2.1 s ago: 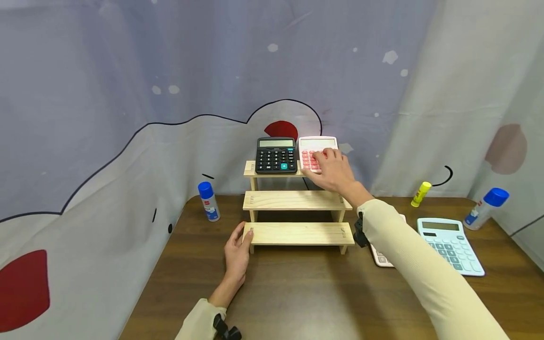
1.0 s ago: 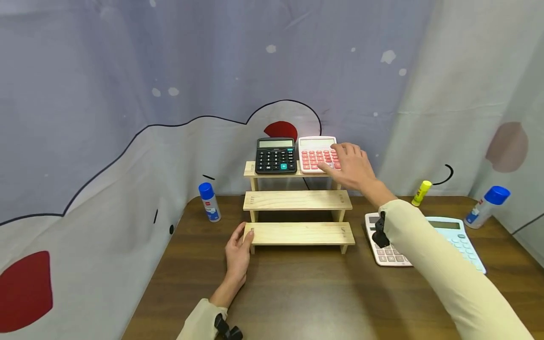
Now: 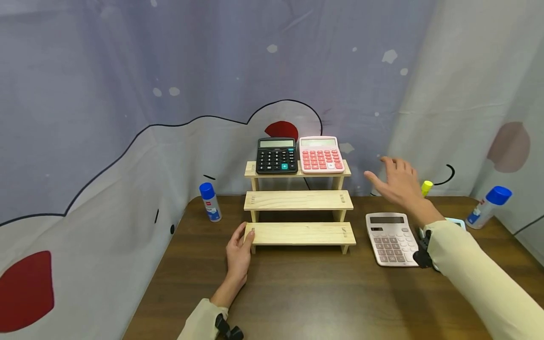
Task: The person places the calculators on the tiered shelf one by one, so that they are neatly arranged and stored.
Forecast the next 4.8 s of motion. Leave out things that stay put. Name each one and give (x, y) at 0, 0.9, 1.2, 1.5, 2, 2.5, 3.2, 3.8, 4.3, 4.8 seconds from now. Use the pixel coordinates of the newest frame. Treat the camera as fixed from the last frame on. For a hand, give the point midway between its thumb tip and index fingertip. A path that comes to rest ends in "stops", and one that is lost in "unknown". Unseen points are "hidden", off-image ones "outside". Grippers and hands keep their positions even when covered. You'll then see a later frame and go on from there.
light blue calculator: (456, 225) (456, 225) (456, 225) (456, 225) (450, 246) (449, 245) (447, 242) (450, 212) (438, 211) (392, 216)
right hand: (369, 166) (430, 204) (441, 217) (438, 229) (439, 233) (440, 234) (440, 233) (440, 201) (419, 197) (376, 196)

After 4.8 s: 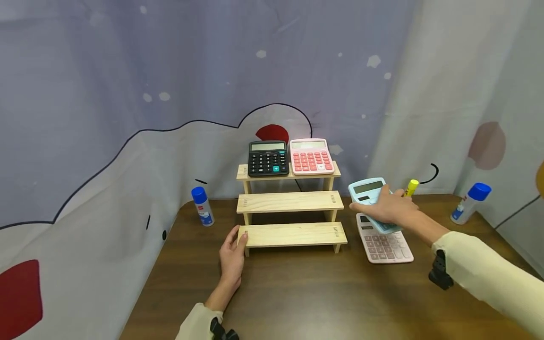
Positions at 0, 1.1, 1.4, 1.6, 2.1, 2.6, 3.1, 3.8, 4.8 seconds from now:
light blue calculator: (376, 205) (284, 200) (273, 202) (267, 201) stops
right hand: (366, 194) (273, 197) (261, 198) (248, 198) unknown

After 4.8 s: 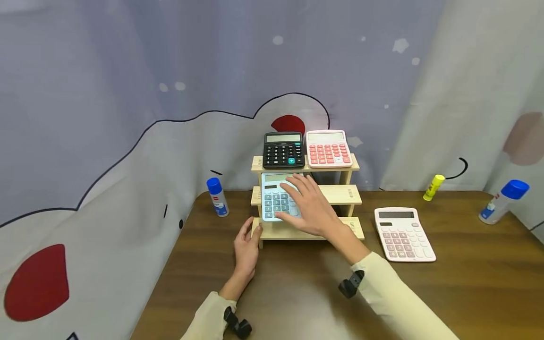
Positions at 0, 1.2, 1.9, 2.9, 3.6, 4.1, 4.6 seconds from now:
right hand: (276, 198) (279, 211) (282, 210) (277, 212) stops

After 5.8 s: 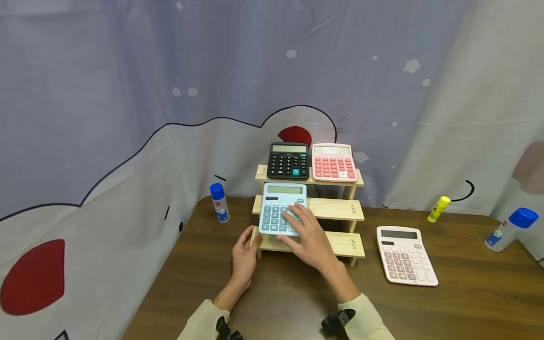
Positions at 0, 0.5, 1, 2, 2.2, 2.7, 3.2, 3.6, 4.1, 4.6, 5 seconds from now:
right hand: (278, 224) (278, 224) (278, 224) (277, 224) (276, 224) (288, 222) (325, 221) (363, 222) (394, 236) (393, 247) (393, 250)

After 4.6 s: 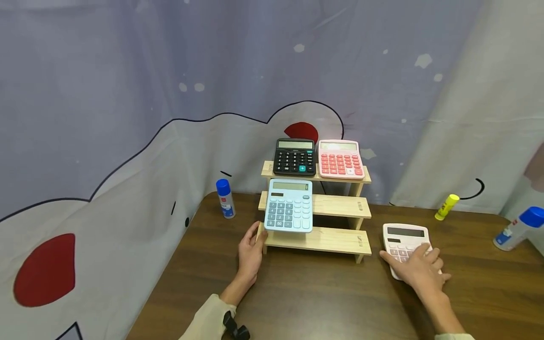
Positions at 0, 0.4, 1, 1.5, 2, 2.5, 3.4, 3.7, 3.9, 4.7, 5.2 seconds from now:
pale pink calculator: (412, 253) (412, 253) (414, 257) (405, 255) (388, 259) (365, 264) (349, 257) (346, 256) (344, 255) (341, 251) (338, 247)
right hand: (400, 245) (400, 248) (401, 251) (392, 249) (376, 252) (353, 256) (338, 250) (333, 250) (332, 248) (329, 245) (325, 241)

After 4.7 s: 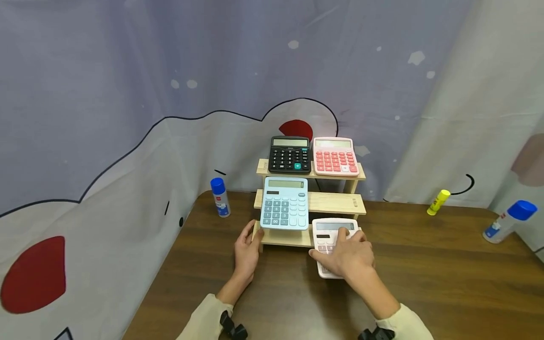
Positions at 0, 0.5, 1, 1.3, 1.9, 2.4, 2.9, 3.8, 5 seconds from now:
right hand: (325, 242) (321, 239) (321, 235) (322, 235) (325, 237) (326, 255) stops

